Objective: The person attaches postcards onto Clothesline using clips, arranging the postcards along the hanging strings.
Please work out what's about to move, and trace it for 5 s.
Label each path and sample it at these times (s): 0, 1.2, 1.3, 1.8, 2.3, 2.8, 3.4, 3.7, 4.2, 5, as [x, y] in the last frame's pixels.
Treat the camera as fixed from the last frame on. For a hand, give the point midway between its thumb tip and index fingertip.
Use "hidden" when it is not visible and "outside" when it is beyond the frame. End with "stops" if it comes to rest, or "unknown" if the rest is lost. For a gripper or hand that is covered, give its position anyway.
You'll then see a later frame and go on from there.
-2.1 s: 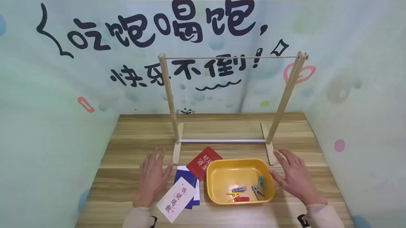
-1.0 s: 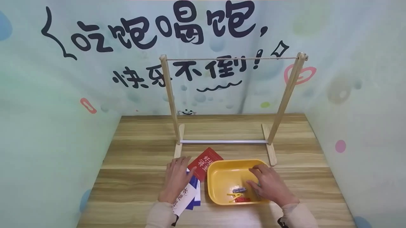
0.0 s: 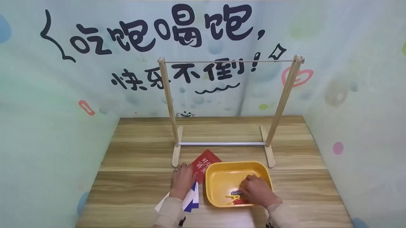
red postcard: [203, 165] [202, 165] [201, 161] [195, 147] [186, 129] [181, 114] [175, 98] [174, 94] [174, 90] [173, 89]
gray clip: [237, 193] [238, 186] [239, 185] [241, 169] [235, 137] [226, 107] [212, 73] [207, 62] [190, 60] [186, 64]
left hand: [193, 166] [193, 165] [192, 163] [188, 151] [183, 136] [181, 121] [174, 107] [174, 103] [174, 100] [174, 97]
right hand: [240, 186] [237, 180] [239, 177] [241, 164] [234, 134] [226, 101] [213, 68] [207, 56] [190, 50] [184, 54]

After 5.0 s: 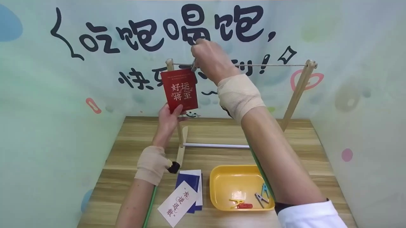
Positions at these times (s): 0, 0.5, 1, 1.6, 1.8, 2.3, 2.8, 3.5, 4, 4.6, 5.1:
pale pink postcard: [178, 204] [178, 204] [178, 204] [178, 204] [178, 204] [178, 204] [178, 204] [178, 204] [178, 204] [178, 204] [187, 205]
left hand: [180, 98] [181, 98] [181, 100] [178, 103] [177, 105] [172, 120] [171, 140] [176, 159] [180, 172] [181, 182] [179, 189]
right hand: [193, 55] [191, 56] [191, 58] [189, 57] [189, 65] [202, 95] [218, 130] [244, 158] [250, 171] [257, 182] [262, 188]

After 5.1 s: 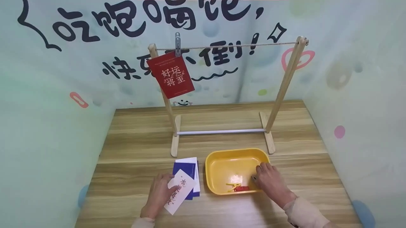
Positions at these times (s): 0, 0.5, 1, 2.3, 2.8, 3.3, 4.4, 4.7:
pale pink postcard: [178, 192] [178, 191] [177, 191] [177, 185] [181, 177] [183, 170] [187, 136] [190, 126]
gray clip: [254, 179] hidden hidden hidden [251, 171] [249, 166] [243, 120] [239, 107]
left hand: [175, 177] [173, 180] [172, 182] [172, 176] [176, 170] [178, 164] [182, 131] [184, 121]
right hand: [257, 169] [256, 173] [255, 174] [249, 166] [251, 165] [252, 162] [247, 114] [243, 101]

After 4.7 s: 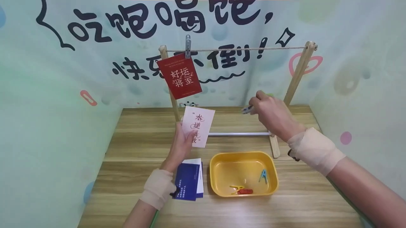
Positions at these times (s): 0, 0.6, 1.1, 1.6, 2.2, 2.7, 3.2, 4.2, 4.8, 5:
pale pink postcard: [197, 127] [195, 103] [199, 87] [199, 80] [199, 77] [199, 77] [200, 78] [206, 75] stops
gray clip: [248, 110] [240, 86] [230, 66] [225, 54] [216, 49] [212, 54] [212, 56] [213, 45] stops
left hand: [190, 122] [189, 98] [194, 83] [194, 76] [195, 73] [195, 72] [197, 73] [177, 94] [185, 106] [186, 116]
right hand: [250, 104] [241, 79] [230, 58] [226, 44] [218, 32] [213, 38] [213, 43] [219, 50] [230, 78] [234, 94]

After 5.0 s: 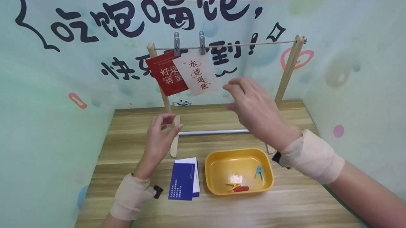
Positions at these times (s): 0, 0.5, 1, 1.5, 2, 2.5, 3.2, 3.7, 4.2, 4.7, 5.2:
left hand: [178, 116] [185, 131] [190, 145] [195, 158] [192, 164] [184, 170] [175, 178] [177, 180] [178, 180] [179, 184] [177, 181]
right hand: [224, 93] [234, 123] [246, 136] [251, 151] [255, 155] [257, 162] [257, 167] [255, 166] [255, 166] [253, 167] [251, 169]

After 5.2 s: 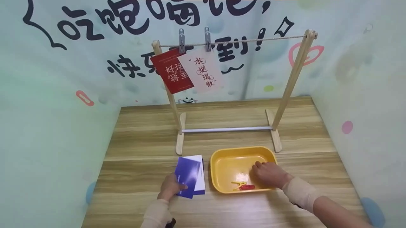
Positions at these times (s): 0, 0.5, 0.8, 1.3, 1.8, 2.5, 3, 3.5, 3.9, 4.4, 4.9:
dark blue postcard: [187, 177] [192, 178] [195, 169] [203, 151] [206, 131] [216, 110] [217, 92] [223, 79] [225, 73] stops
turquoise clip: hidden hidden hidden [256, 150] [258, 133] [256, 104] [251, 77] [245, 57] [245, 42] [239, 37] [234, 45]
left hand: [182, 179] [183, 177] [186, 168] [194, 149] [199, 130] [210, 110] [212, 92] [219, 83] [220, 75] [218, 72] [217, 72]
right hand: [257, 168] [258, 165] [256, 161] [255, 146] [254, 129] [252, 99] [248, 73] [243, 53] [243, 33] [239, 22] [234, 30]

